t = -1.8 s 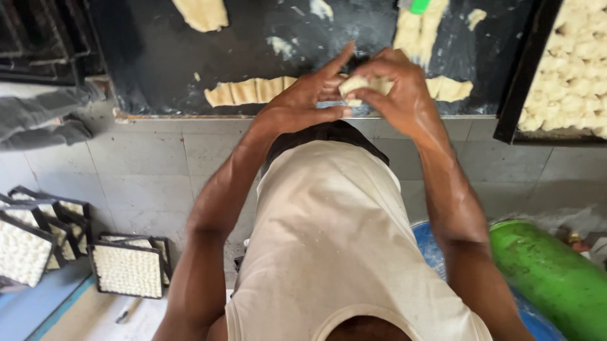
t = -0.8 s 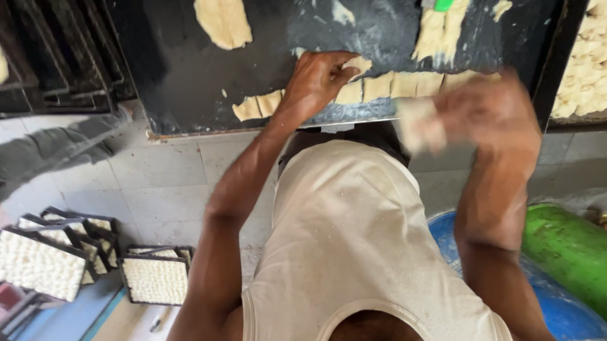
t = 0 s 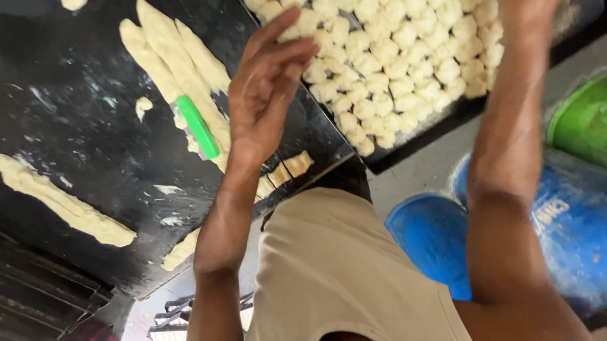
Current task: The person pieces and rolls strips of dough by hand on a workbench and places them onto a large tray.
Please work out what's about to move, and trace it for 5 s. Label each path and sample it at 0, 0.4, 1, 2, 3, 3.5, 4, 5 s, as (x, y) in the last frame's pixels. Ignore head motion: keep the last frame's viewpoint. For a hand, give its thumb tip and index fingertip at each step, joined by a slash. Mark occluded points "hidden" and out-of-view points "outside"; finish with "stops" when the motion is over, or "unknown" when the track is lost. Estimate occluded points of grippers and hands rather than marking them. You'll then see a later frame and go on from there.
small dough piece: hidden hidden (227, 168) (191, 247) (284, 159) hidden hidden hidden
left hand: (293, 78)/(305, 58) (287, 160)/(283, 145) (227, 175)/(227, 156) (195, 244)/(200, 229) (277, 157)/(280, 138) (353, 63)/(365, 36) (254, 175)/(248, 163) (113, 224)/(93, 207)

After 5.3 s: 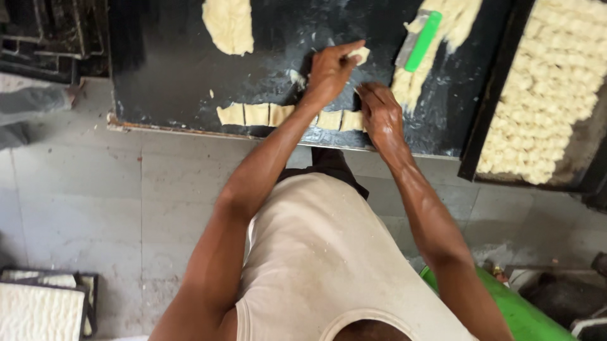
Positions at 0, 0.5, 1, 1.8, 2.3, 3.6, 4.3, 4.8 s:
small dough piece: (358, 55) (377, 104) (437, 106) hidden hidden hidden hidden hidden
small dough piece: hidden hidden hidden hidden hidden (387, 95) (412, 96) (480, 97)
left hand: (358, 57)/(360, 39) (378, 111)/(387, 96) (436, 117)/(445, 104) (542, 101)/(561, 96) (381, 125)/(391, 106) (377, 108)/(393, 71) (406, 104)/(416, 86) (443, 98)/(437, 93)
right hand: (366, 101)/(361, 90) (380, 97)/(386, 88) (441, 111)/(448, 96) unknown

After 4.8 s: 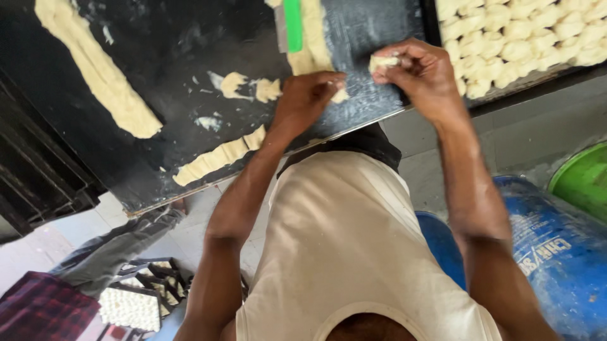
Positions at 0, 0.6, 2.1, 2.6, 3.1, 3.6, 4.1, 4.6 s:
small dough piece: (339, 93) outside (426, 65) hidden hidden hidden hidden hidden
small dough piece: (256, 138) (256, 138) (256, 138) (256, 138) (256, 138) (222, 119) (273, 119) (322, 109)
left hand: (340, 86)/(341, 77) outside (420, 63)/(434, 50) outside (264, 145)/(267, 131) (191, 140)/(182, 128) (235, 160)/(230, 129) (296, 137)/(300, 119)
right hand: (384, 65)/(382, 53) (374, 35)/(367, 20) (424, 93)/(437, 70) unknown

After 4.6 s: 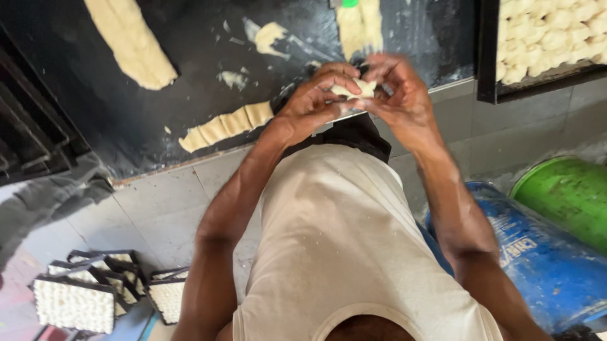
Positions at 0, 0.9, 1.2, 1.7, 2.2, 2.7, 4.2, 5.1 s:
small dough piece: (237, 121) hidden hidden (235, 86) (289, 78) (338, 83) hidden hidden
small dough piece: hidden hidden hidden hidden hidden (233, 115) (247, 102) (267, 110)
left hand: (349, 105)/(361, 84) (430, 4)/outside (286, 102)/(281, 74) (216, 96)/(207, 71) (253, 107)/(259, 84) (321, 104)/(332, 82) (248, 122)/(245, 99) (283, 113)/(294, 99)

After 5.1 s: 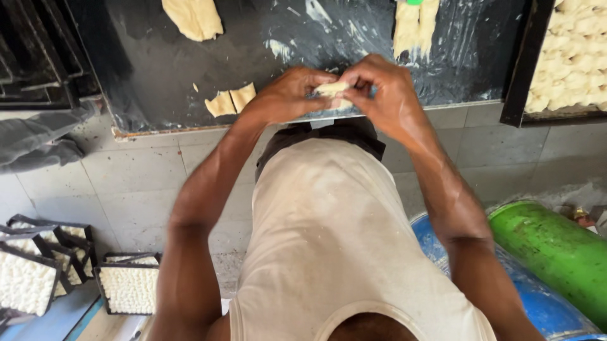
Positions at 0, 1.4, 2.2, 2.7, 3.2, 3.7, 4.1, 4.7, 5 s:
small dough piece: (332, 89) (556, 80) hidden hidden hidden hidden hidden hidden hidden
small dough piece: (243, 97) hidden hidden (238, 88) (334, 93) (358, 101) (387, 93) (440, 76) (517, 90)
left hand: (332, 98)/(343, 88) (509, 86)/(524, 79) (309, 49)/(315, 32) (251, 65)/(251, 57) (342, 99)/(348, 86) (365, 108)/(382, 92) (403, 99)/(408, 82) (460, 75)/(465, 67) (549, 75)/(586, 67)
right hand: (342, 89)/(342, 73) (521, 96)/(539, 86) (604, 112)/(601, 109) (420, 63)/(423, 51) (405, 111)/(402, 102) (371, 121)/(378, 105) (407, 97)/(413, 80) (479, 96)/(500, 71) (564, 90)/(579, 82)

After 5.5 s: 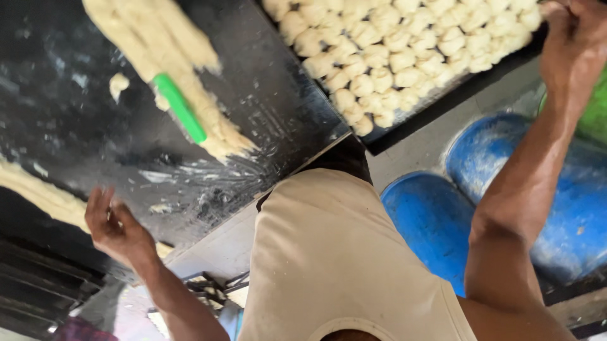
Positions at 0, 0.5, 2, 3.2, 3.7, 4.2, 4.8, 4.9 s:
green-handled dough scraper: (178, 108) (178, 108) (178, 108) (188, 124) (146, 135) (145, 141) stops
long dough strip: (159, 64) (159, 64) (159, 64) (159, 64) (159, 64) (185, 151) (206, 223) (209, 218)
small dough piece: (164, 249) (148, 244) (247, 212) hidden hidden hidden hidden hidden
left hand: (123, 199)/(114, 195) (145, 251)/(139, 247) (247, 229)/(244, 217) (196, 129)/(156, 107) (123, 137)/(71, 133) (183, 201)/(129, 182) (191, 229)/(175, 220) (198, 247)/(161, 231)
right hand: (557, 25)/(556, 18) (244, 154)/(240, 147) (248, 227)/(244, 209) unknown

